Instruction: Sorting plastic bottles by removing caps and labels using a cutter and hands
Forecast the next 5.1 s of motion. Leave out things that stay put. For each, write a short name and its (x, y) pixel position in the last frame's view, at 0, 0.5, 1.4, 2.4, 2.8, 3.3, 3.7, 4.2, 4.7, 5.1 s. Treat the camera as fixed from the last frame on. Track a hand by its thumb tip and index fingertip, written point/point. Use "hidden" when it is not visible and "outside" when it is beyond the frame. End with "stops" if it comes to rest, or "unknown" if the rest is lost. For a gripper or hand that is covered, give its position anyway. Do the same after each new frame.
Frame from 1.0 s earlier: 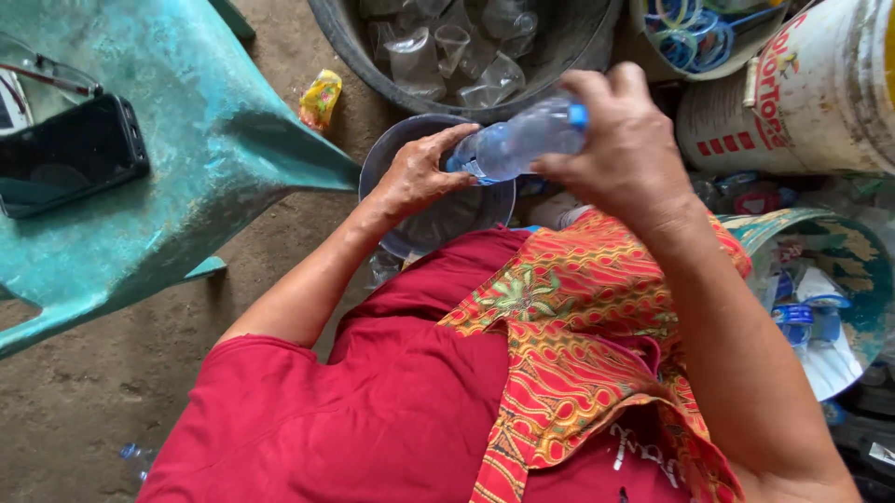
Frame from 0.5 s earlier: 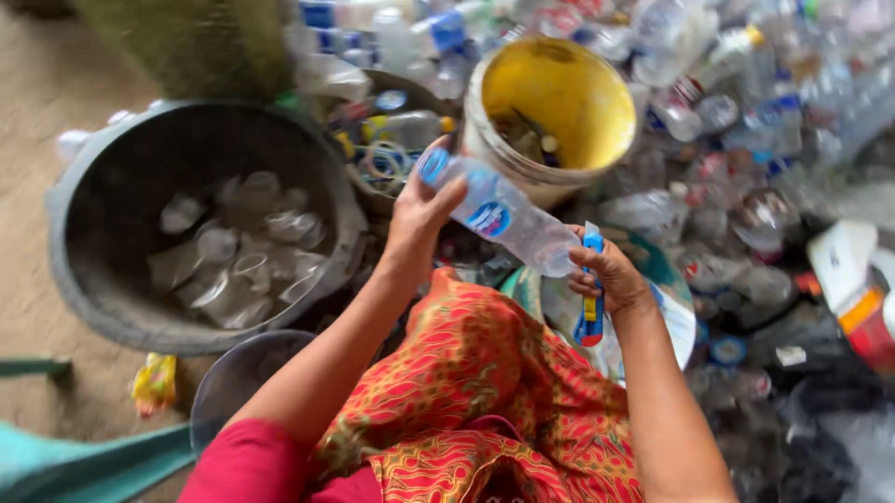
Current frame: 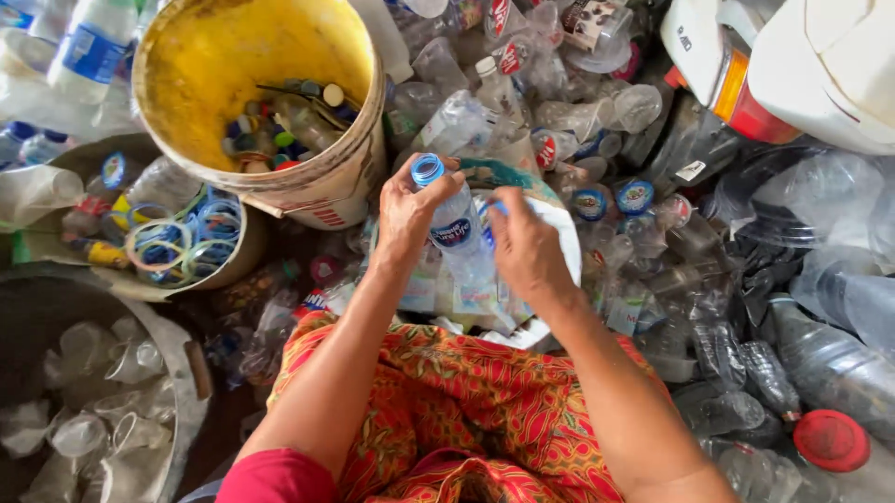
clear bottle with light blue neck: (459, 231) (449, 216) (467, 236) (424, 200) (610, 235) hidden hidden hidden hidden hidden
blue utility cutter with red end: (495, 212) (494, 209) (540, 200) (516, 245) (634, 270) outside outside (671, 214) outside (644, 251)
blue Nestle bottle label: (452, 229) (451, 221) (452, 227) (508, 228) (525, 246) (545, 269) stops
small clear bottle with dark blue label: hidden hidden hidden hidden hidden hidden hidden hidden (508, 1) (565, 198)
left hand: (464, 182)/(453, 168) (456, 167)/(444, 160) (445, 156)/(442, 158) (385, 148)/(388, 140) (606, 224)/(616, 197) outside/(775, 495) (752, 429)/(760, 410) (538, 267)/(544, 263) (496, 247)/(510, 245) (555, 203)/(542, 188)
right hand: (491, 212)/(492, 200) (465, 228)/(474, 224) (499, 199)/(509, 198) (513, 242)/(524, 247) (599, 302)/(644, 218) outside outside (639, 192)/(634, 214) (503, 23)/(519, 16) (609, 238)/(611, 219)

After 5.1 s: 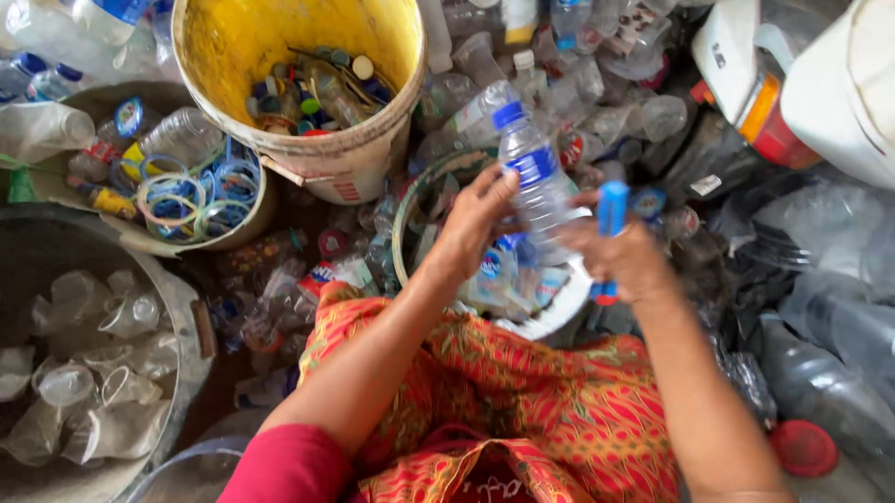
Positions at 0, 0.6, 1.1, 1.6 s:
blue utility cutter with red end: (610, 240) (554, 191) (580, 221) (424, 112)
small clear bottle with dark blue label: (537, 179) (512, 220) (487, 318) (386, 224)
dark blue bottle cap: (508, 115) (525, 200) (541, 239) hidden
left hand: (525, 179)/(515, 168) (533, 245)/(504, 198) (533, 299)/(542, 265) (376, 178)/(377, 164)
right hand: (577, 225)/(581, 206) (520, 182)/(536, 211) (539, 250)/(541, 242) (390, 48)/(390, 45)

